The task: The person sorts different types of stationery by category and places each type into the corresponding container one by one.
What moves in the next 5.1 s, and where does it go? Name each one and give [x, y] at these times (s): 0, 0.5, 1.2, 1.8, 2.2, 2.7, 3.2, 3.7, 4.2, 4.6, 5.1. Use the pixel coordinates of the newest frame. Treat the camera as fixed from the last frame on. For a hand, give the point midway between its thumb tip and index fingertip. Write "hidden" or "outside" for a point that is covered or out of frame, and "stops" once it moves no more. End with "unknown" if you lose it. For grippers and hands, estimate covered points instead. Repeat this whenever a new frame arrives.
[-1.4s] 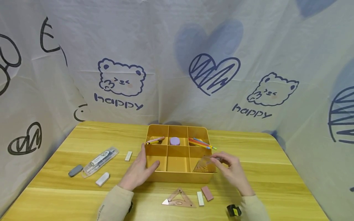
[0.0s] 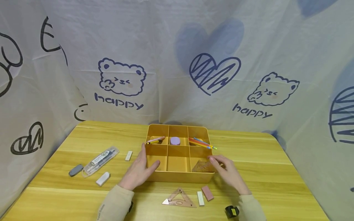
pink triangle ruler: [179, 199] [179, 199] [179, 199] [179, 199] [179, 199] [174, 200] [172, 200] [172, 199] [173, 196] [174, 192] [175, 189]
right hand: [207, 156] [208, 155] [215, 153] [196, 169] [179, 194] [176, 202] [174, 197] [176, 198] [178, 196] [179, 193] [182, 192]

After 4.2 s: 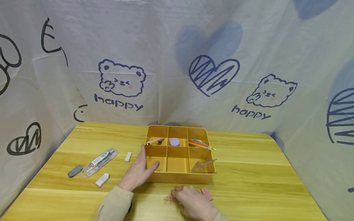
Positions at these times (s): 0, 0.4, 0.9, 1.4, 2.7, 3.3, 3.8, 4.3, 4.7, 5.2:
pink triangle ruler: [172, 197] [174, 192] [175, 190] [175, 186] [195, 159] [203, 160] [203, 163] stops
right hand: [177, 197] [179, 194] [182, 193] [176, 183] [201, 157] [206, 158] [206, 159] [203, 163] [204, 161] [211, 156]

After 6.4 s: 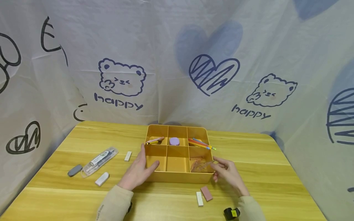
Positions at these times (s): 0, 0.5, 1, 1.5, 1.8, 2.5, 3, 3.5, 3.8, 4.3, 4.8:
small white eraser: [128, 156] [128, 156] [128, 156] [130, 154] [130, 152] [145, 153] [156, 157] [159, 161] [159, 161] [158, 165] [158, 165]
left hand: [150, 150] [148, 147] [133, 149] [132, 152] [133, 150] [148, 151] [156, 155] [156, 158] [158, 158] [185, 173] [199, 191]

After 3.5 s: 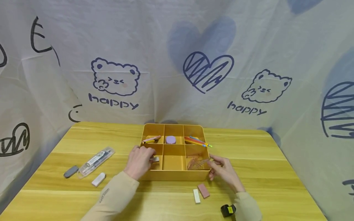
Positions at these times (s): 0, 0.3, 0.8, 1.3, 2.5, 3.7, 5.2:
white rectangular eraser: [196, 196] [196, 196] [196, 196] [196, 196] [197, 197] [179, 183] [152, 158]
left hand: [153, 157] [154, 157] [181, 172] [195, 189] [195, 195] [179, 182] [154, 156]

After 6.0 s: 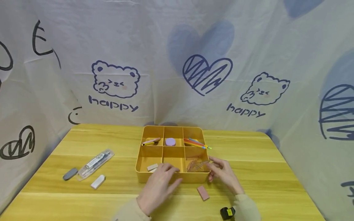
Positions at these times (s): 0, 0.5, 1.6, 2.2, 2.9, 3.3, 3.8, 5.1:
pink eraser: [203, 193] [203, 193] [204, 190] hidden hidden [193, 194] [182, 186] [149, 163]
left hand: [179, 171] [195, 184] [206, 197] [205, 197] [198, 194] [197, 189] [187, 178] [156, 154]

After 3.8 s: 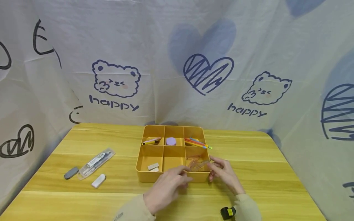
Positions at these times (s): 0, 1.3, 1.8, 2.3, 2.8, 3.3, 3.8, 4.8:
pink eraser: [183, 185] [150, 162] [147, 168] stops
white rounded eraser: [99, 181] [99, 181] [99, 181] [103, 179] [107, 177] [117, 177] [121, 173] [121, 165]
left hand: [187, 178] [157, 154] [145, 151] [115, 171] [116, 177] [123, 171] [126, 166] [126, 161]

